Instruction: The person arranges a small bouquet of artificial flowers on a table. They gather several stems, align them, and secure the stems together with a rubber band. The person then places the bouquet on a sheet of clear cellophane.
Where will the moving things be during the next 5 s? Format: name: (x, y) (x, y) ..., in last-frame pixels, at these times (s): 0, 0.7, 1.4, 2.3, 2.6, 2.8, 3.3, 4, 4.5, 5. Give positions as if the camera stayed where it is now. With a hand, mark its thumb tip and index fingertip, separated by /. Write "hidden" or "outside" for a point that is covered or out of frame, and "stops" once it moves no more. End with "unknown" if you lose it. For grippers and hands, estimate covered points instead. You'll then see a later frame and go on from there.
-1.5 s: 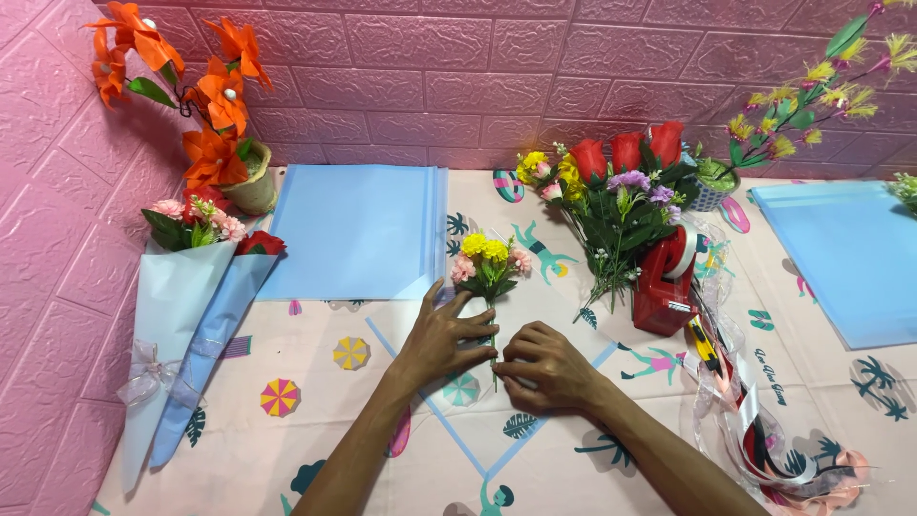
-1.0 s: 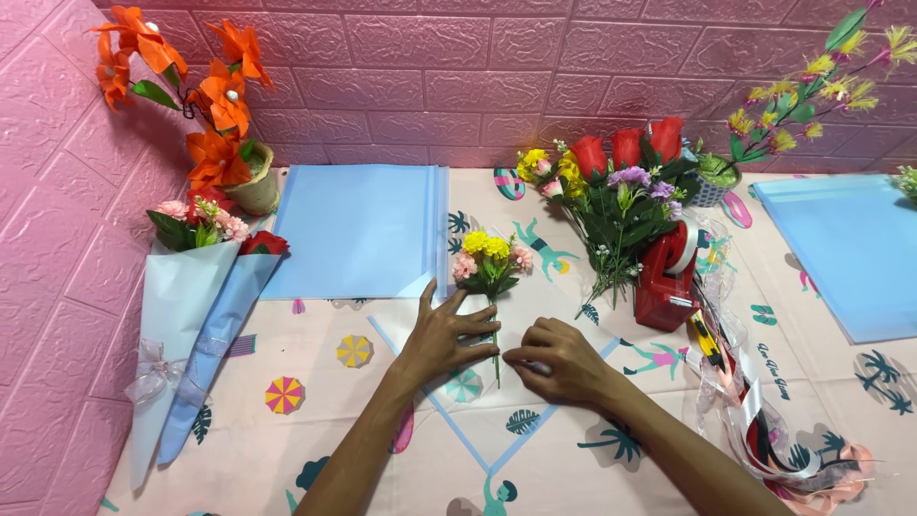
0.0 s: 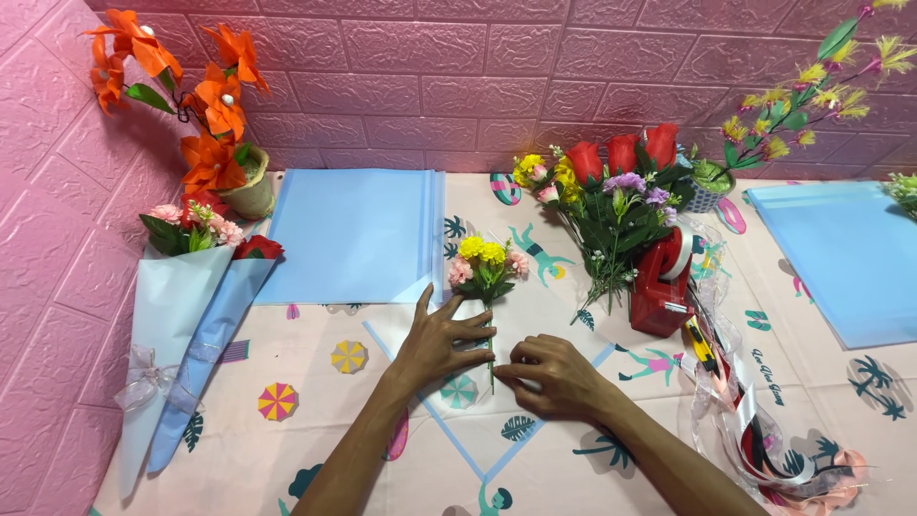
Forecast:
piece of clear tape: hidden hidden hidden (681, 318) (669, 328) (624, 342) (506, 313) (527, 301) (516, 315) (508, 324)
left hand: (499, 355)/(495, 332) (499, 356)/(497, 332) (500, 355)/(498, 331) (499, 354)/(497, 332) (498, 356)/(497, 332) (499, 356)/(498, 330) (500, 356)/(498, 330) (498, 357)/(499, 330) (499, 355)/(498, 331) (496, 354)/(498, 313)
right hand: (508, 379)/(494, 375) (677, 291)/(670, 289) (676, 311)/(708, 304) (672, 318)/(705, 312) (656, 329)/(691, 318) (612, 344)/(640, 329) (502, 326)/(514, 286) (520, 314)/(531, 283) (514, 325)/(542, 270) (509, 331)/(515, 282)

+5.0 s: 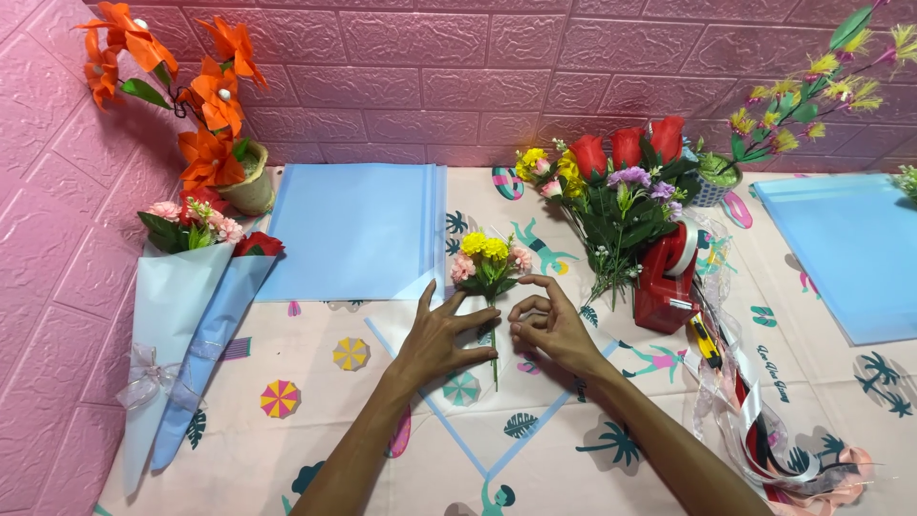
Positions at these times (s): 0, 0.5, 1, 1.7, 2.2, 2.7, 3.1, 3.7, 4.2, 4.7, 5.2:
piece of clear tape: (512, 321) (497, 322) (493, 319) (492, 320) (488, 319) (490, 318) (492, 317) stops
left hand: (499, 352)/(501, 310) (500, 355)/(498, 302) (501, 355)/(485, 313) (500, 356)/(486, 314) (501, 354)/(485, 312) (499, 357)/(487, 315) (499, 354)/(486, 314) (499, 355)/(489, 316) (490, 335)/(485, 328) (482, 329)/(483, 327) (480, 328)/(481, 327)
right hand: (512, 328)/(518, 279) (497, 337)/(502, 299) (492, 335)/(495, 308) (489, 338)/(489, 312) (485, 334)/(484, 306) (485, 337)/(488, 308) (487, 334)/(497, 315) (507, 334)/(495, 309) (494, 327)/(494, 305) (493, 330)/(497, 308) (500, 318)/(500, 311)

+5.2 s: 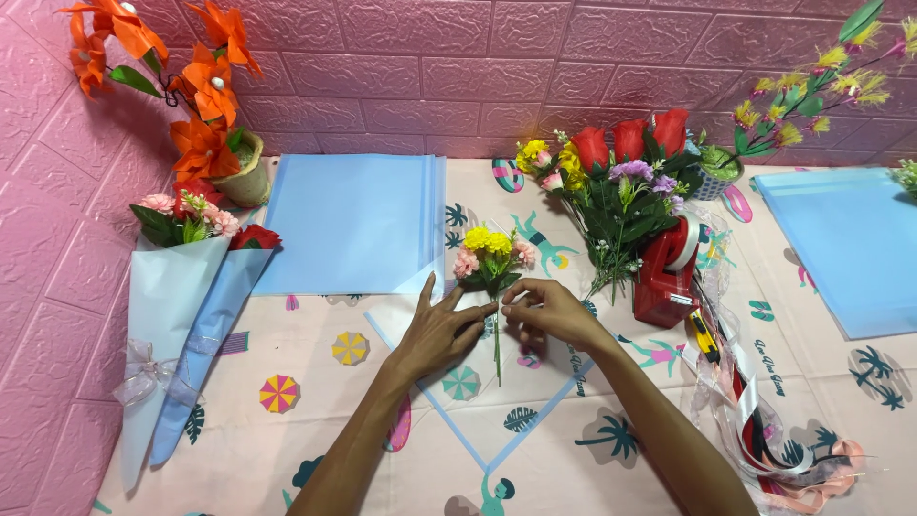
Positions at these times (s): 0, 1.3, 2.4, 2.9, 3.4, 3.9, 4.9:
left hand: (482, 324)/(483, 322) (483, 321)/(481, 317) (493, 325)/(490, 316) (489, 328)/(490, 320) (485, 325)/(498, 315) (492, 331)/(497, 317) (499, 338)/(501, 320)
right hand: (502, 314)/(502, 306) (499, 330)/(493, 328) (496, 324)/(498, 322) (498, 329)/(496, 327) (517, 323)/(519, 321) (590, 291)/(573, 253) (689, 294)/(682, 291)

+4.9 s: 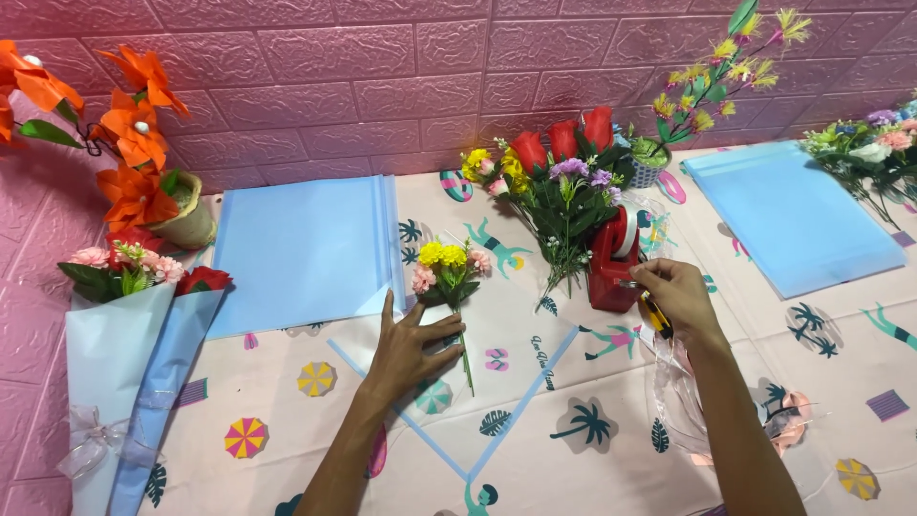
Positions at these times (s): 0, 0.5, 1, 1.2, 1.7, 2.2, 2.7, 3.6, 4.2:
piece of clear tape: hidden (632, 289) (635, 292) (636, 292) (586, 323) (454, 320) (441, 323) (457, 323) (458, 329)
left hand: (461, 346)/(462, 328) (459, 347)/(463, 328) (458, 348)/(462, 328) (459, 348)/(461, 328) (468, 360)/(459, 327) (466, 364)/(451, 293) (461, 360)/(441, 309) (465, 362)/(439, 323) (468, 360)/(458, 299)
right hand: (631, 279)/(626, 277) (631, 293)/(636, 289) (628, 298)/(654, 293) (627, 295)/(656, 288) (578, 329)/(599, 317) (457, 332)/(453, 313) (450, 336)/(439, 319) (453, 340)/(479, 328) (468, 337)/(462, 333)

